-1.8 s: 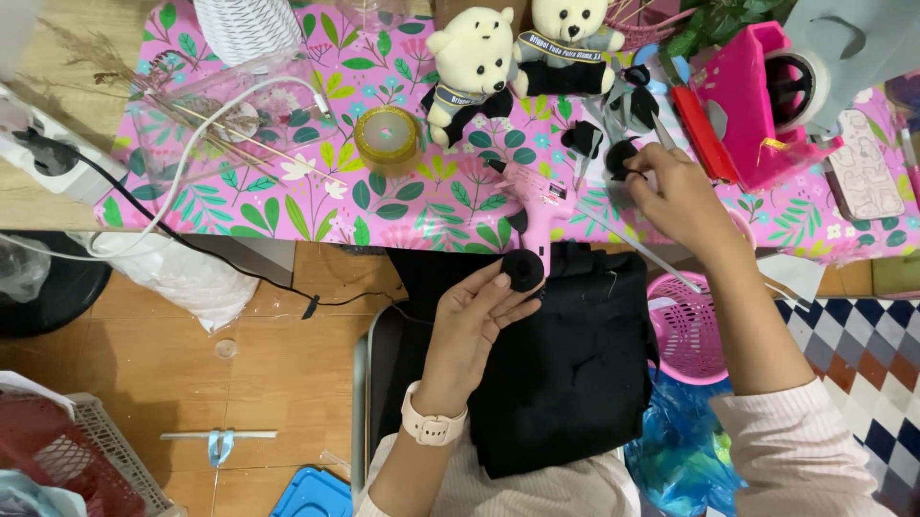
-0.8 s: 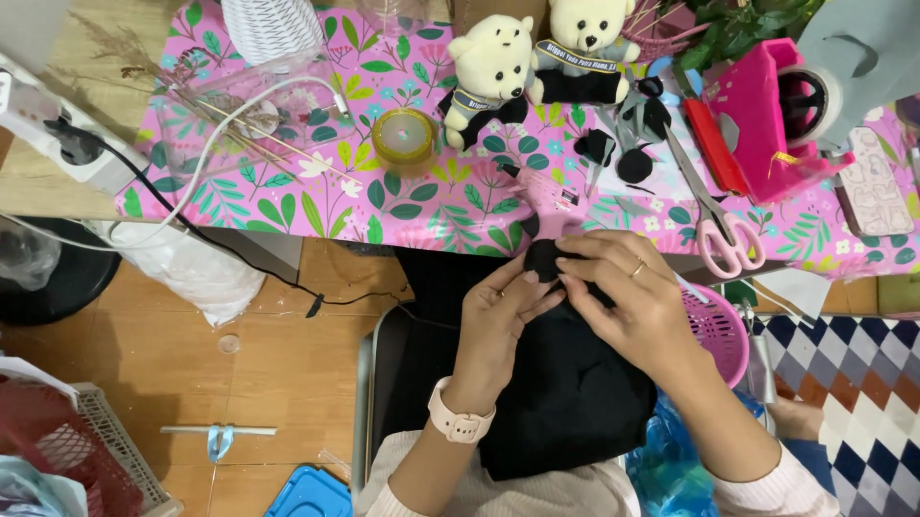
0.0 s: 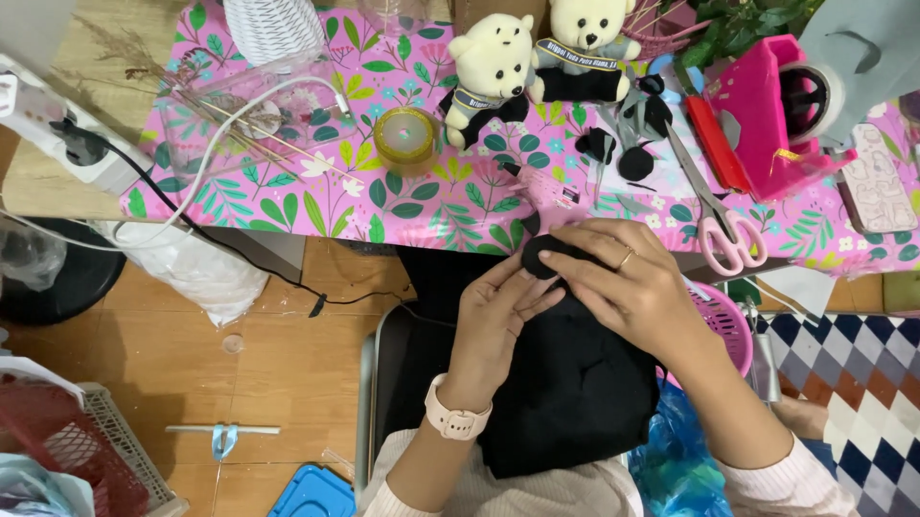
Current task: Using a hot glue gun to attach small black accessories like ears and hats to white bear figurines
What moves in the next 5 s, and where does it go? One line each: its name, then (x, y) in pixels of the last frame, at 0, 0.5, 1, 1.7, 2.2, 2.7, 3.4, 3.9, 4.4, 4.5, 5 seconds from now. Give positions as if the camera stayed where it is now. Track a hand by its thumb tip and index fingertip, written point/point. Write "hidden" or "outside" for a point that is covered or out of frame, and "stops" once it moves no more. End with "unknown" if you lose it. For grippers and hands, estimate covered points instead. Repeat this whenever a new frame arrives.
small black felt hat: (540, 258) (531, 70) outside outside outside outside (490, 6) (490, 2) outside outside outside
black felt circle: (543, 256) (614, 150) hidden hidden hidden hidden (616, 138) (614, 23) outside outside outside
left hand: (533, 270)/(538, 244) (507, 59)/(508, 52) outside outside (499, 4)/outside (504, 19)/outside (495, 23)/outside (496, 19)/outside (497, 17)/outside (494, 18)/outside outside
right hand: (564, 263)/(549, 262) (633, 157)/(625, 147) (586, 38)/(572, 23) (528, 7)/(510, 2) (526, 8)/(505, 10) (539, 10)/(510, 12) (597, 152)/(606, 133) (624, 28)/(621, 18) outside outside outside

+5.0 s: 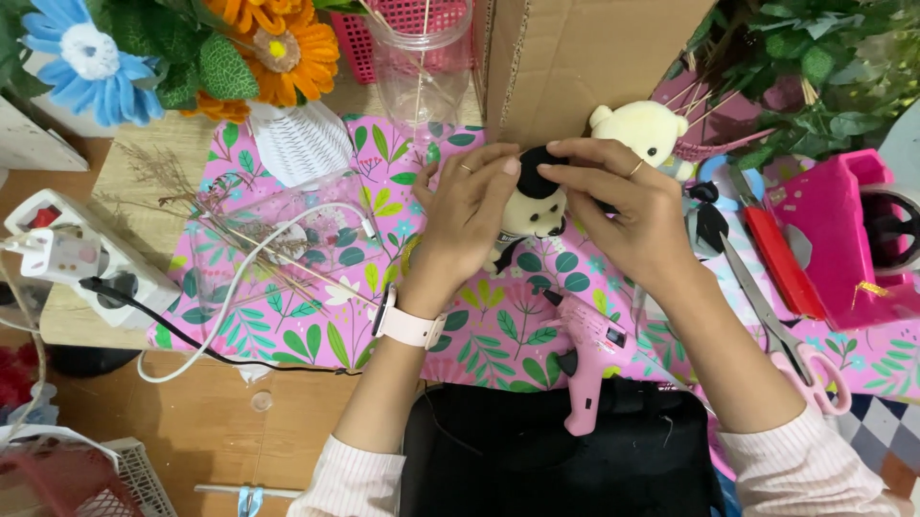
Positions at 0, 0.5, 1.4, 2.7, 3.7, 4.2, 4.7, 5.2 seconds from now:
left hand: (509, 167)/(530, 166) (548, 154)/(542, 166) (551, 159)/(546, 135) (532, 144)/(533, 128) (502, 183)/(533, 164) (504, 214)/(526, 183) (510, 212)/(535, 177) (492, 213)/(519, 166)
right hand: (571, 177)/(546, 173) (571, 183)/(553, 172) (575, 182)/(569, 181) (563, 160)/(566, 142) (558, 167)/(554, 154) (560, 180)/(566, 180) (560, 178)/(557, 181) (552, 178)/(545, 156)

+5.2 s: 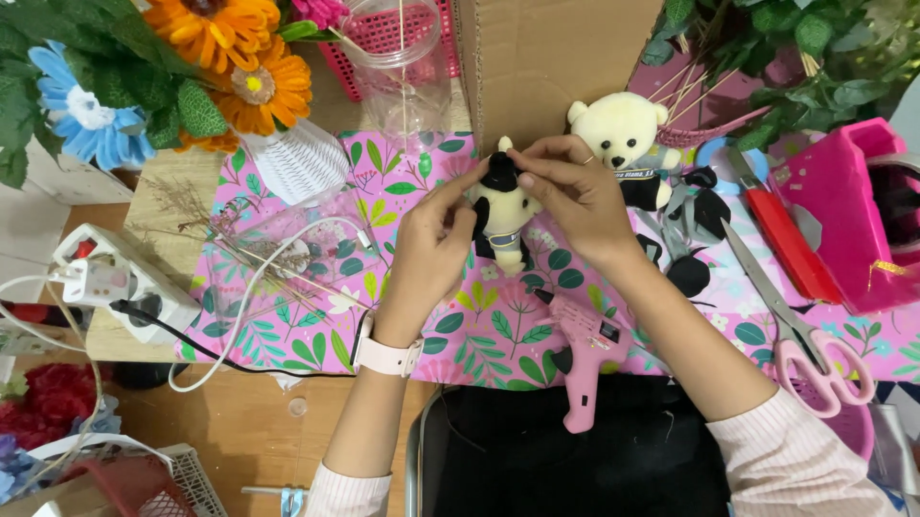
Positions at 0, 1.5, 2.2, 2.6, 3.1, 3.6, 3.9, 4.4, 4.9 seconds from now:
small black felt hat: (500, 174) (502, 175) (502, 171) (482, 178) (479, 184) (471, 182) (471, 177) (469, 170) (471, 165)
black felt circle: (500, 165) (504, 169) (503, 165) (485, 167) (482, 175) (472, 170) (474, 166) (471, 161) (472, 153)
white plush bear with forehead marks: (503, 214) (505, 218) (508, 217) (491, 220) (482, 221) (476, 218) stops
left hand: (464, 214)/(486, 167) (482, 163)/(500, 157) (472, 216)/(504, 160) (480, 220)/(489, 165) (456, 216)/(492, 170) (453, 218)/(483, 168) (450, 215)/(480, 163) (451, 210)/(474, 150) (448, 198)/(440, 151)
right hand: (522, 175)/(514, 154) (492, 200)/(507, 179) (489, 196)/(503, 171) (517, 212)/(499, 175) (539, 201)/(524, 167) (516, 175)/(495, 159) (525, 176)/(508, 174) (515, 175)/(494, 163) (522, 175)/(502, 157)

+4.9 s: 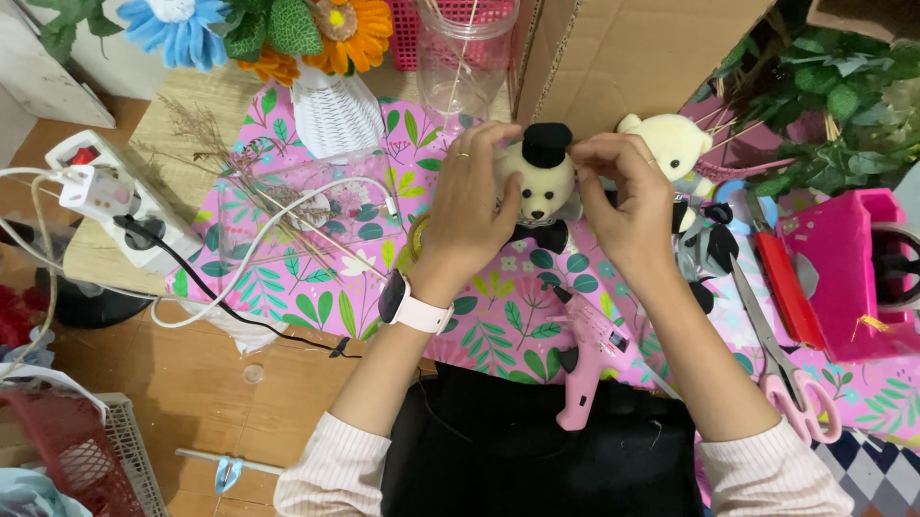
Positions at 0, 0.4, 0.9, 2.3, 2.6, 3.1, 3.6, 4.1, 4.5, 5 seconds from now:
small black felt hat: (543, 148) (545, 158) (537, 164) (534, 170) (539, 171) (537, 171) (538, 172) (542, 171) (544, 171) (546, 150)
black felt circle: (548, 136) (548, 151) (540, 157) (538, 165) (543, 166) (539, 167) (540, 167) (545, 167) (547, 165) (549, 143)
white plush bear with forehead marks: (536, 194) (536, 199) (533, 202) (517, 204) (517, 204) (526, 206) (528, 206) (530, 205) (527, 206) (533, 194)
left hand: (513, 175)/(520, 126) (515, 184)/(529, 149) (545, 177)/(538, 161) (464, 157)/(491, 121) (494, 171)/(518, 111) (528, 189)/(519, 107) (529, 192)/(527, 116) (531, 184)/(523, 113) (500, 178)/(490, 99) (515, 175)/(516, 115)
right hand: (587, 168)/(575, 146) (566, 163)/(554, 133) (564, 168)/(548, 143) (550, 183)/(540, 157) (552, 180)/(547, 153) (556, 179)/(549, 158) (561, 180)/(551, 162) (582, 184)/(560, 156) (590, 188)/(558, 166) (591, 175)/(557, 145)

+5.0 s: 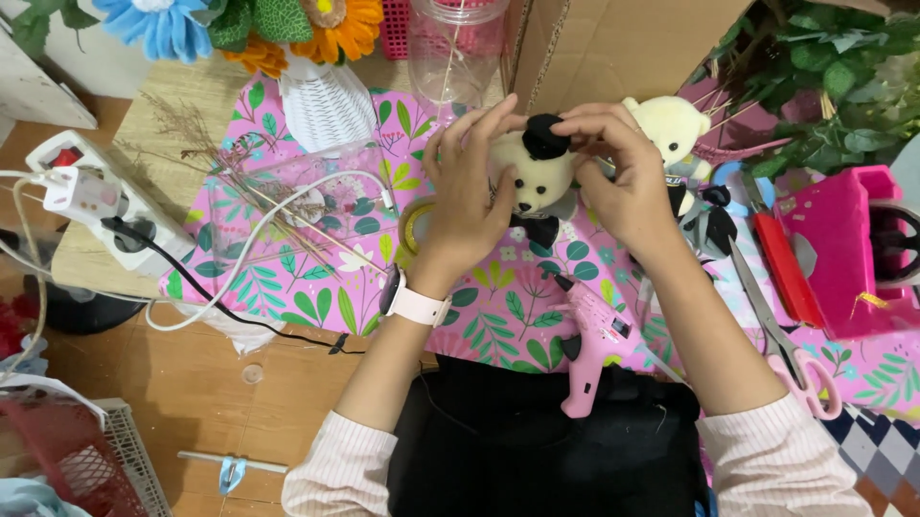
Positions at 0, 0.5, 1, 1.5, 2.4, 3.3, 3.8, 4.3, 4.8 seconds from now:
small black felt hat: (545, 138) (551, 140) (549, 152) (553, 160) (542, 388) (543, 407) (553, 407) (542, 400) (546, 395)
black felt circle: (548, 131) (558, 133) (619, 263) (633, 277) stops
white plush bear with forehead marks: (533, 184) (541, 189) (540, 194) (539, 204) (539, 212) stops
pink hot glue gun: (598, 326) (598, 326) (598, 326) (598, 326) (607, 344) (651, 452) (647, 463) (651, 464) (628, 467)
left hand: (514, 165)/(513, 102) (510, 171)/(524, 113) (525, 174)/(539, 114) (526, 183)/(528, 127) (540, 384)/(545, 367) (520, 439)/(530, 407) (537, 445)/(550, 384) (517, 437)/(530, 400) (525, 441)/(541, 389)
right hand: (592, 163)/(557, 132) (573, 135)/(570, 120) (629, 254)/(621, 248) (571, 178)/(573, 165) (589, 390)/(615, 399) (611, 488)/(605, 457) (602, 485)/(600, 476) (606, 476)/(601, 443) (590, 490)/(584, 466)

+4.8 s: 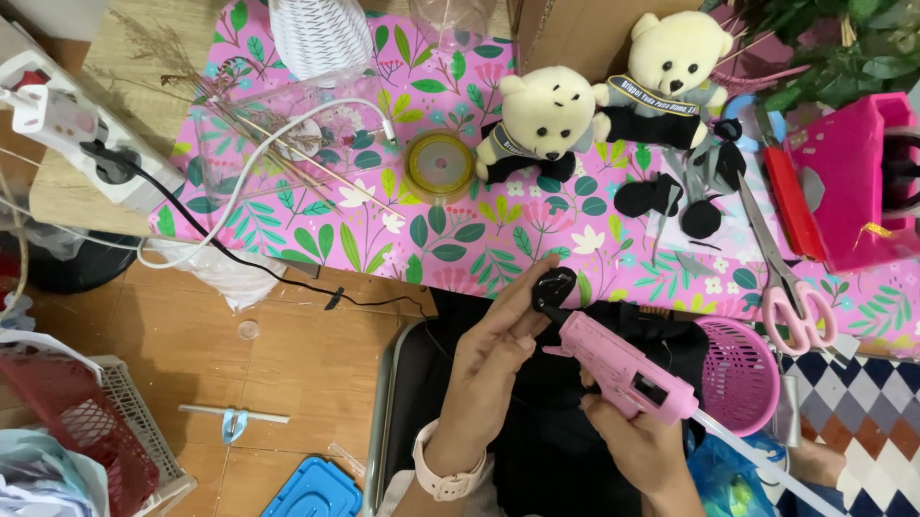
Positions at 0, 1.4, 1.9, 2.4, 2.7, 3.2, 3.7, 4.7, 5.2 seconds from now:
small black felt hat: (553, 289) (503, 272) (516, 230) (552, 218) (557, 210) (568, 199) (589, 58) (576, 41) (569, 71)
pink hot glue gun: (625, 373) (638, 275) (577, 245) (579, 270) stops
left hand: (532, 334)/(549, 282) (477, 311)/(504, 263) (488, 259)/(520, 214) (530, 234)/(565, 201) (533, 226)/(566, 188) (539, 199)/(543, 192) (554, 51)/(558, 49) (538, 42)/(547, 39) (539, 67)/(546, 69)
right hand: (588, 397)/(583, 375) (630, 332)/(629, 337) (606, 266)/(601, 264) (585, 229)/(578, 213) (587, 215)/(581, 213) (601, 197)/(593, 200) (626, 55)/(628, 62) (621, 44)/(606, 53) (613, 78)/(598, 83)

